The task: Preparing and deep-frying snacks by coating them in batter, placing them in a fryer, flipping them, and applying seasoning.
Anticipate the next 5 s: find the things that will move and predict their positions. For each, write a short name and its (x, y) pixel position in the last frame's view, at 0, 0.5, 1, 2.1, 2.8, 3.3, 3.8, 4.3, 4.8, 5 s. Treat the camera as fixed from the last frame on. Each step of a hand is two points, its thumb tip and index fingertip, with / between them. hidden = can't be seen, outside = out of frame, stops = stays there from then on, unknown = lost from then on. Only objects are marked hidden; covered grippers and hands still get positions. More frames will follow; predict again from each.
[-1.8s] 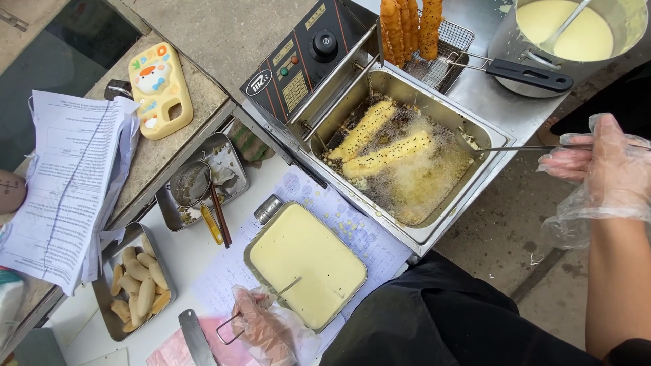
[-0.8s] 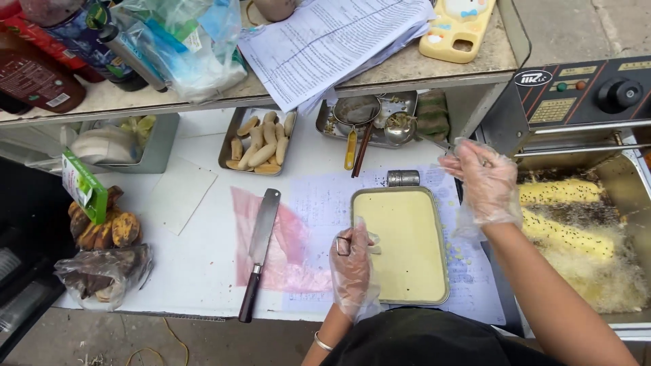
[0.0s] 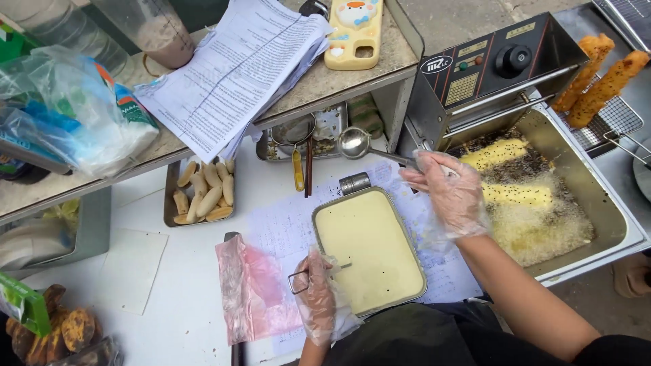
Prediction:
steel ladle: (355, 143) (535, 149) (527, 147) (505, 145) (476, 162) (479, 169) (487, 173) (485, 175) stops
right hand: (424, 160)/(419, 154) outside/(631, 184) (631, 124)/(608, 144) (579, 146)/(559, 152) (518, 192)/(510, 187) (543, 188)/(528, 185) (517, 228)/(504, 225) (502, 244)/(505, 225) (499, 252)/(499, 238) (536, 234)/(523, 228)

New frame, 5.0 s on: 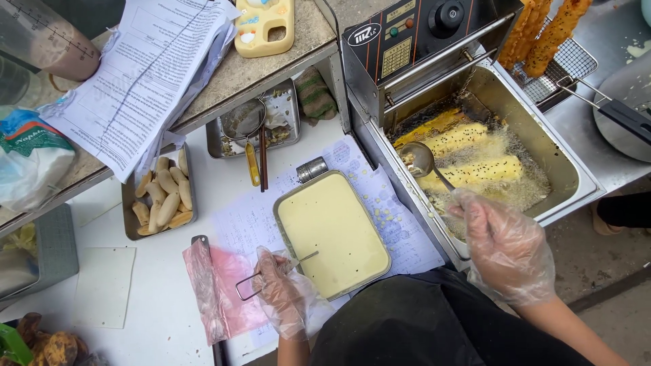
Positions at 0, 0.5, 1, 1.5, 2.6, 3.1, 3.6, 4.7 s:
steel ladle: (416, 160) (413, 149) (263, 130) (264, 132) (375, 182) (461, 184) (465, 217) (472, 221)
right hand: (466, 210)/(456, 204) (570, 141)/(548, 157) (320, 137)/(319, 127) (338, 157)/(334, 148) (452, 230)/(429, 221) (511, 271)/(504, 232) (527, 300)/(521, 256) (568, 313)/(550, 278)

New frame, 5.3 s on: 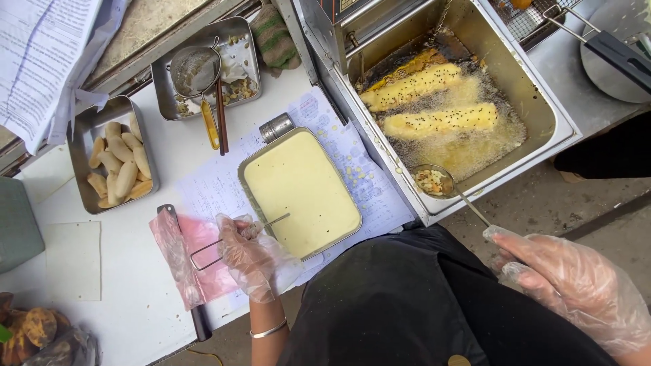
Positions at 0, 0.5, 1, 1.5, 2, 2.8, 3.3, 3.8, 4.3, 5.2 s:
steel ladle: (434, 182) (430, 185) (432, 168) (329, 82) (198, 95) (445, 127) (452, 124) (390, 75) (377, 102) (429, 178)
battered sesame fritter: (440, 121) (440, 121) (440, 121) (440, 121) (440, 121) (440, 121) (430, 103) (438, 109) stops
right hand: (511, 277)/(502, 235) (502, 276)/(489, 233) (630, 163)/(556, 175) (485, 95)/(467, 98) (250, 129)/(243, 109) (576, 144)/(550, 149) (591, 114)/(557, 123) (442, 133)/(433, 122) (407, 166)/(407, 144) (485, 258)/(480, 230)

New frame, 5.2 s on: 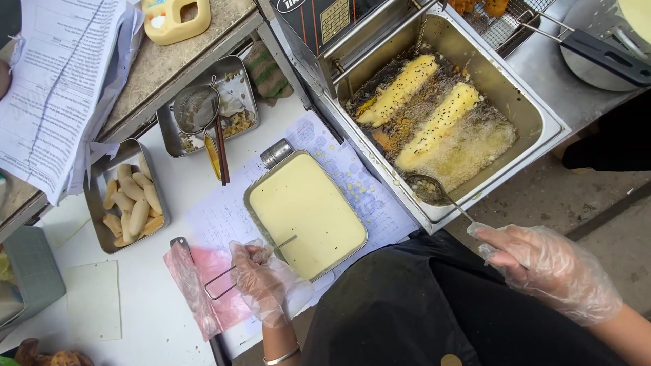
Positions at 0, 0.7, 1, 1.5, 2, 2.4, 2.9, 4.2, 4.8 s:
steel ladle: (426, 188) (428, 189) (428, 187) (429, 190) (429, 191) (431, 183) (393, 143) (209, 130) (244, 127)
left hand: (234, 248)/(252, 257) (234, 249)/(253, 257) (234, 250)/(253, 256) (234, 250)/(253, 256) (236, 250)/(254, 257) (235, 252)/(254, 258) (232, 254)/(251, 257) (242, 244)/(258, 243) (241, 244)/(260, 247)
right hand: (491, 262)/(481, 233) (501, 258)/(491, 239) (507, 251)/(499, 230) (510, 266)/(508, 245) (513, 286)/(496, 248) (544, 230)/(526, 216) (554, 147)/(540, 139) (272, 155)/(259, 147) (305, 142)/(302, 134)

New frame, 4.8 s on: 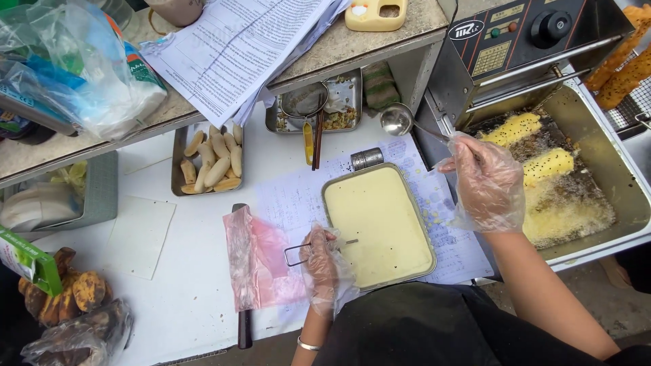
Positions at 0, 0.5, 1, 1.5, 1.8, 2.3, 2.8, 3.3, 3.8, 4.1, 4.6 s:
steel ladle: (397, 120) (437, 156) (517, 132) (481, 145) (474, 147) (518, 174) (532, 232) (549, 233) (546, 235) (550, 234) (529, 222)
right hand: (453, 150)/(450, 142) (471, 183)/(462, 175) (606, 139)/(581, 143) (529, 140)/(516, 145) (565, 141)/(537, 148) (650, 183)/(606, 189) (647, 255)/(614, 252) (613, 297)/(608, 269) (595, 310)/(593, 280) (597, 309)/(599, 279) outside/(637, 246)

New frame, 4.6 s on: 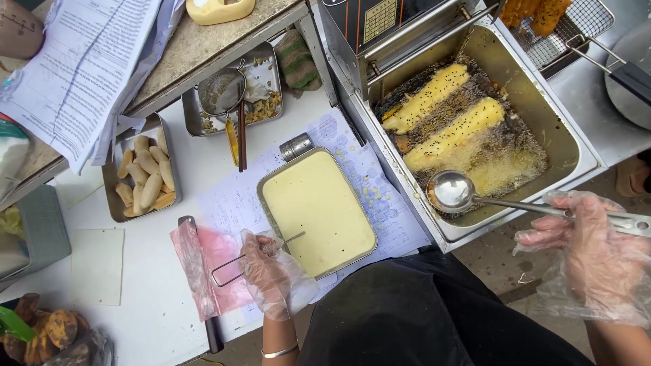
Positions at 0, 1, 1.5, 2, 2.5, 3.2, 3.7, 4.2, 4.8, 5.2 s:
steel ladle: (451, 191) (253, 93) (262, 67) stops
pair of brown chopsticks: (242, 135) (242, 135) (239, 141) (539, 173) (514, 114) (488, 91) (464, 28) (446, 0) outside outside
battered sesame fritter: (455, 134) (455, 134) (455, 134) (455, 134) (438, 120) (455, 134) stops
battered sesame fritter: (427, 98) (427, 98) (427, 98) (427, 98) (427, 98) (423, 85) (442, 91) stops
left hand: (245, 238)/(265, 244) (257, 236)/(272, 241) (251, 234)/(271, 240) (245, 234)/(263, 239) (243, 238)/(259, 242) (242, 239)/(260, 243) (244, 235)/(253, 243) (234, 232)/(244, 238) (244, 233)/(257, 238) (247, 232)/(265, 239)
right hand: (582, 199)/(550, 203) (269, 109)/(269, 108) (221, 132)/(232, 125) (512, 165)/(510, 158) (502, 105)/(497, 102) (478, 80)/(471, 80) (468, 3)/outside outside (469, 3)/outside (487, 4)/outside

